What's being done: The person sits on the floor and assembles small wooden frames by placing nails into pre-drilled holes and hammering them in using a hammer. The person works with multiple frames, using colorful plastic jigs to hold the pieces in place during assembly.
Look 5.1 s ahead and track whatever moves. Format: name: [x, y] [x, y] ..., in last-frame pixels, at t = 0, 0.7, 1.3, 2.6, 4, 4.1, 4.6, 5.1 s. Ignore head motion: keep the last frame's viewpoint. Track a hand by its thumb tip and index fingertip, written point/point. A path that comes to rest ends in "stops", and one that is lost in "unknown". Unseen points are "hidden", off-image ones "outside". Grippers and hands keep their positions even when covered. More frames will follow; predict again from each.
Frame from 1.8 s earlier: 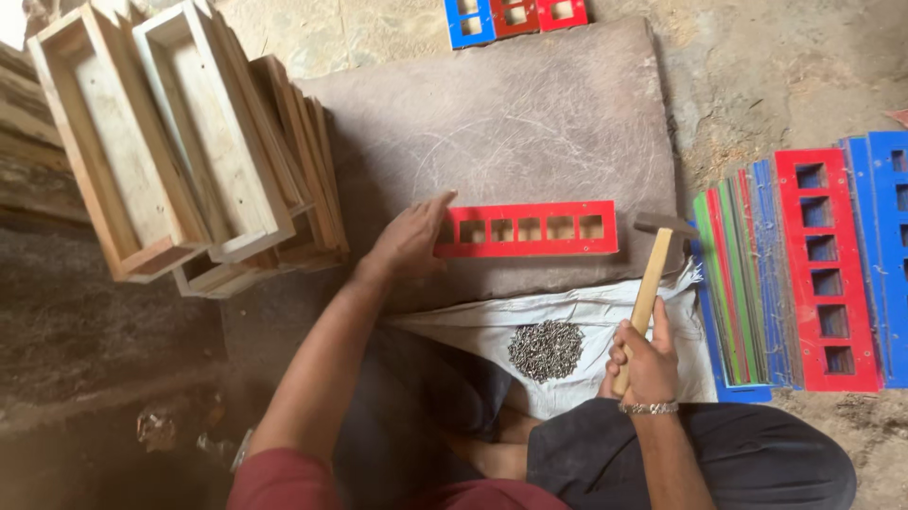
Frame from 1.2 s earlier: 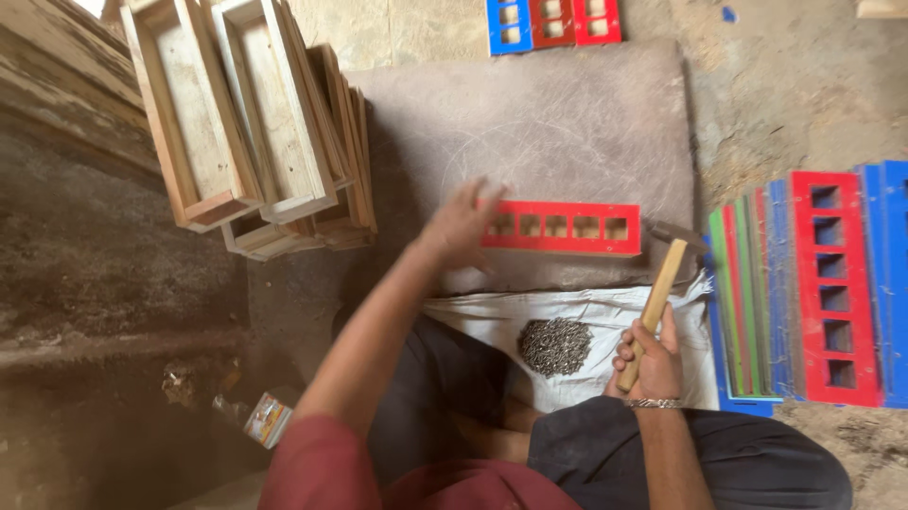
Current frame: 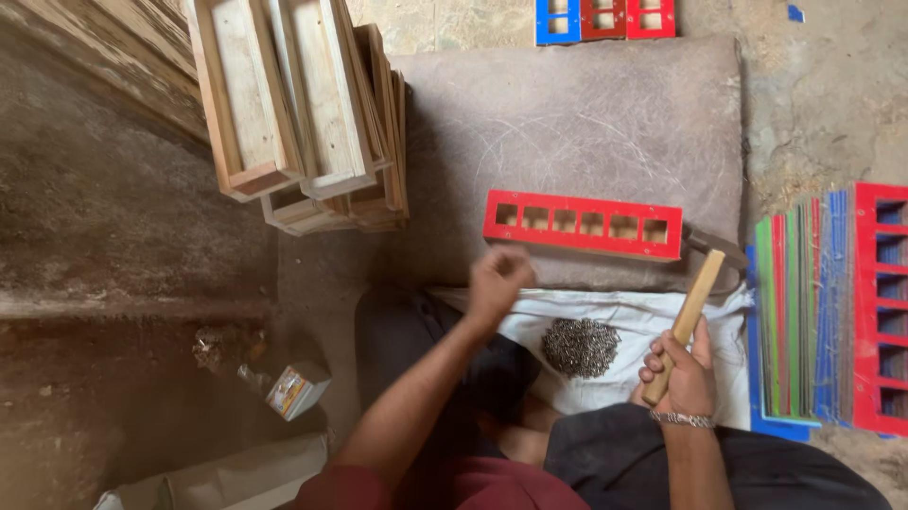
hammer with wooden handle: [691, 306] [697, 293] [616, 271] [549, 229] [611, 244] [616, 261] [660, 289] [652, 291]
wooden frame with red six-hole plate: [583, 225] [598, 213] [592, 210] [590, 211] [575, 211] [578, 208] [544, 182] [549, 187]
left hand: [528, 268]/[525, 262] [514, 188]/[517, 180] [519, 187]/[519, 180] [512, 187]/[488, 149] [492, 182]/[478, 153] [509, 189]/[495, 156] [560, 273]/[522, 225] [572, 231]/[586, 163]
right hand: [666, 335]/[686, 307] [683, 315]/[689, 295] [601, 337]/[627, 299] [553, 280]/[562, 240] [588, 305]/[619, 273] [595, 326]/[626, 292] [624, 344]/[666, 316] [627, 345]/[660, 312]

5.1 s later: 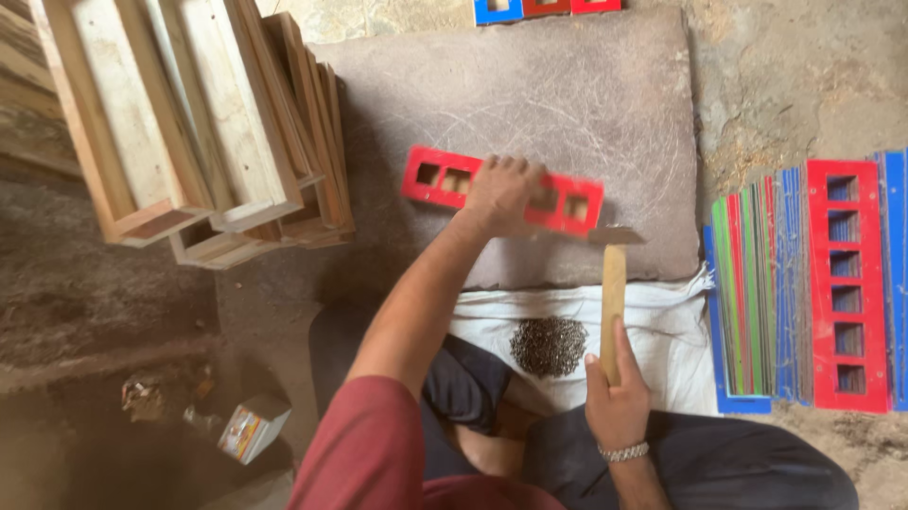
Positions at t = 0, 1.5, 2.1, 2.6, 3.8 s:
hammer with wooden handle: [613, 295] [631, 318] [568, 255] [618, 280] [634, 322]
wooden frame with red six-hole plate: [502, 191] [507, 223] [507, 220] [498, 217] [499, 239]
left hand: [531, 235]/[537, 163] [523, 245]/[512, 194] [528, 239]/[509, 213] [516, 234]/[499, 182] [548, 387]/[548, 386]
right hand: [591, 353]/[622, 316] [595, 350]/[641, 319] [572, 329]/[587, 278] [599, 347]/[635, 302] [608, 353]/[648, 317]

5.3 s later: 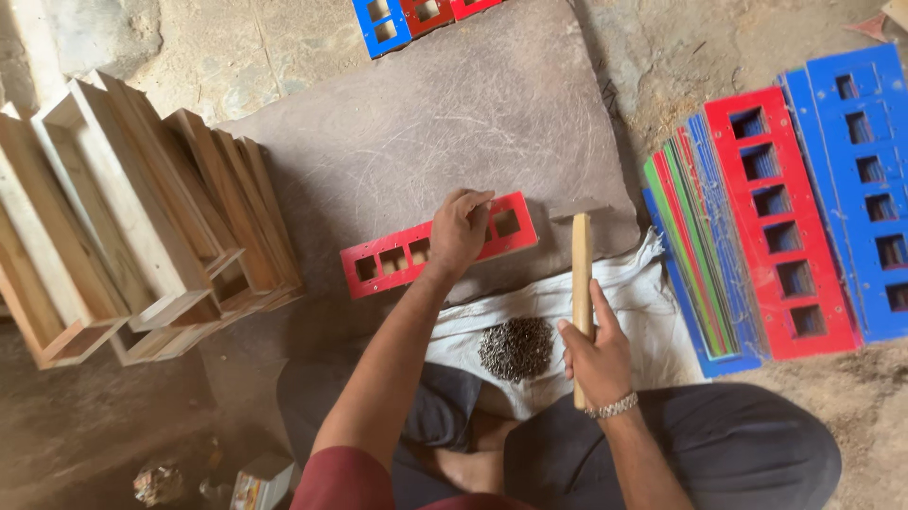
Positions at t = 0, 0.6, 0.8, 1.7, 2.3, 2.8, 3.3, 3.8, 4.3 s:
hammer with wooden handle: [582, 290] [576, 277] [565, 265] [528, 245] [530, 240] [531, 246] [523, 242] [572, 233] [589, 292]
left hand: [487, 202]/[492, 193] [492, 202]/[495, 197] [494, 201]/[495, 198] [490, 200]/[466, 178] [487, 204]/[460, 174] [474, 198]/[460, 179] [476, 199]/[463, 183] [477, 199]/[465, 181] [488, 209]/[472, 192]
right hand: [560, 325]/[593, 281] [557, 318]/[591, 274] [548, 321]/[578, 279] [533, 306]/[543, 258] [532, 297]/[551, 248] [538, 304]/[540, 253] [546, 301]/[551, 272] [544, 295]/[564, 262] [570, 333]/[601, 287]

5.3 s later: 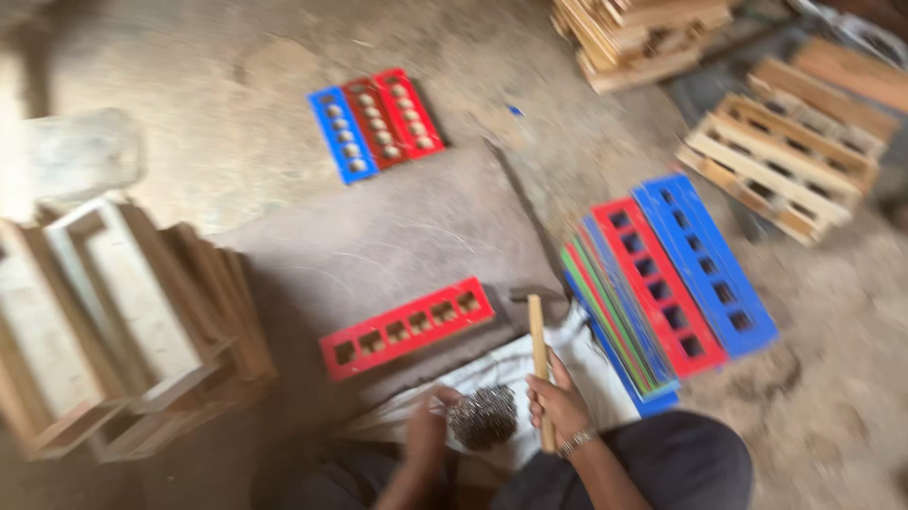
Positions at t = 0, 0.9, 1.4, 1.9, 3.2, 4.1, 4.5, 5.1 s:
hammer with wooden handle: [539, 354] [544, 356] [542, 356] [540, 347] [405, 333] [404, 331] [482, 319] [394, 329]
wooden frame with red six-hole plate: [407, 330] [435, 316] [437, 317] [441, 307] [446, 297] [445, 295] [438, 300] [435, 298]
left hand: [441, 393]/[456, 403] [363, 344]/[361, 350] [363, 339]/[362, 335] [366, 320]/[366, 312] [367, 316]/[344, 297] [363, 316]/[325, 295] [350, 320]/[325, 299] [349, 318]/[327, 302]
right hand: [531, 384]/[545, 352] [529, 378]/[545, 348] [526, 377]/[540, 344] [526, 367]/[535, 335] [427, 379]/[419, 338] [423, 377]/[420, 333] [420, 348]/[427, 325] [422, 378]/[414, 341]

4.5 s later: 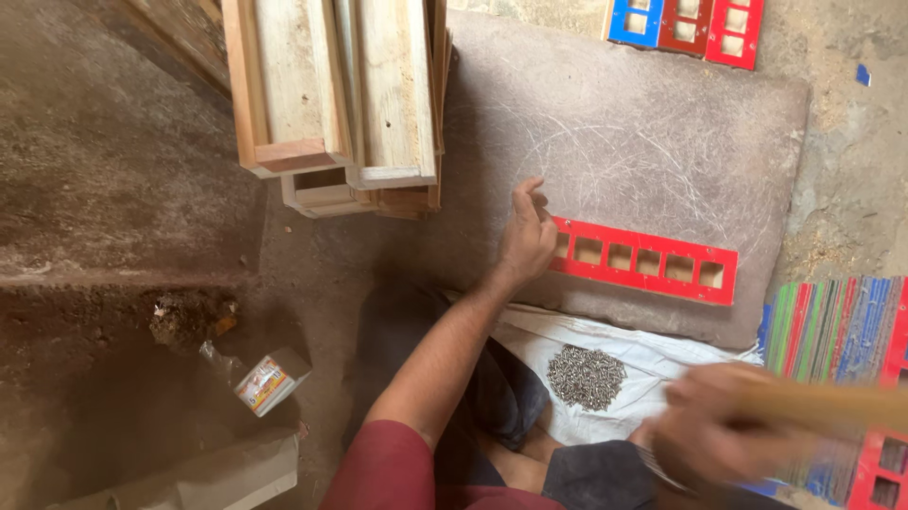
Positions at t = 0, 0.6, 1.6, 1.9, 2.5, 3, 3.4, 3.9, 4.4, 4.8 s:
hammer with wooden handle: [823, 405] [588, 264] [738, 334] [670, 377] [861, 363] [758, 381] [731, 321] [743, 274] [749, 270] [746, 281]
wooden frame with red six-hole plate: [637, 261] [635, 256] [656, 270] [702, 287] [838, 325] [631, 253] [630, 281] [719, 34] outside [741, 8]
left hand: [544, 217]/[535, 176] [544, 214]/[536, 181] [571, 248]/[546, 223] [647, 225]/[662, 162] [796, 273]/[798, 154] [558, 240]/[517, 212] [594, 307]/[601, 238] [672, 64]/[683, 27] [678, 60]/outside [653, 272]/[679, 269]
right hand: [677, 351]/[708, 335] [581, 332]/[599, 291] [691, 384]/[747, 354] [649, 416]/[692, 378] [808, 480]/[886, 412] [714, 414]/[770, 382] [715, 343]/[739, 327] [686, 310]/[720, 273] [695, 304]/[732, 269] [693, 318]/[732, 289]

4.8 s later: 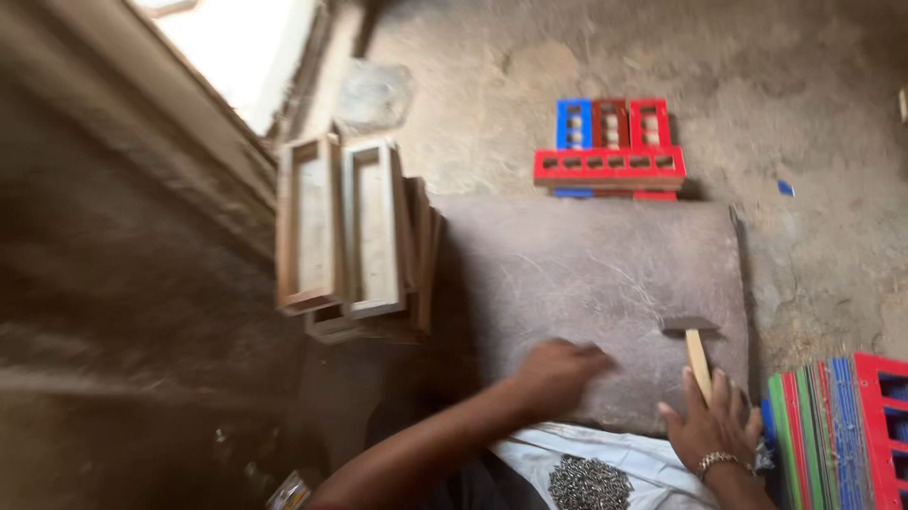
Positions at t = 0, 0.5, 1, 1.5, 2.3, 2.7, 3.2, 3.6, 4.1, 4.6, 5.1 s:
hammer with wooden handle: [698, 361] [660, 431] [667, 447] [663, 457] [801, 398] [687, 426] [615, 488] [633, 442] [618, 448] [676, 478] [678, 450]
plain wooden tray frame: [309, 224] [282, 224] [553, 261] [552, 359] [539, 347] [537, 346] [565, 342] [615, 343] [566, 330] [550, 354] [550, 354]
left hand: [584, 372]/[606, 364] [309, 284]/[300, 289] [501, 353]/[502, 340] [535, 369]/[520, 341] [521, 361]/[524, 350] [523, 358]/[525, 344] [495, 379]/[451, 350] [533, 378]/[519, 357] [502, 384]/[502, 378] [758, 476]/[796, 467] outside
right hand: [667, 408]/[691, 372] [640, 468]/[677, 429] [641, 474]/[644, 471] [647, 468]/[636, 444] [720, 479]/[760, 470] [650, 475]/[675, 472] outside [583, 502]/[612, 482] [598, 479]/[618, 471] [657, 462]/[681, 460] [656, 464]/[670, 463]

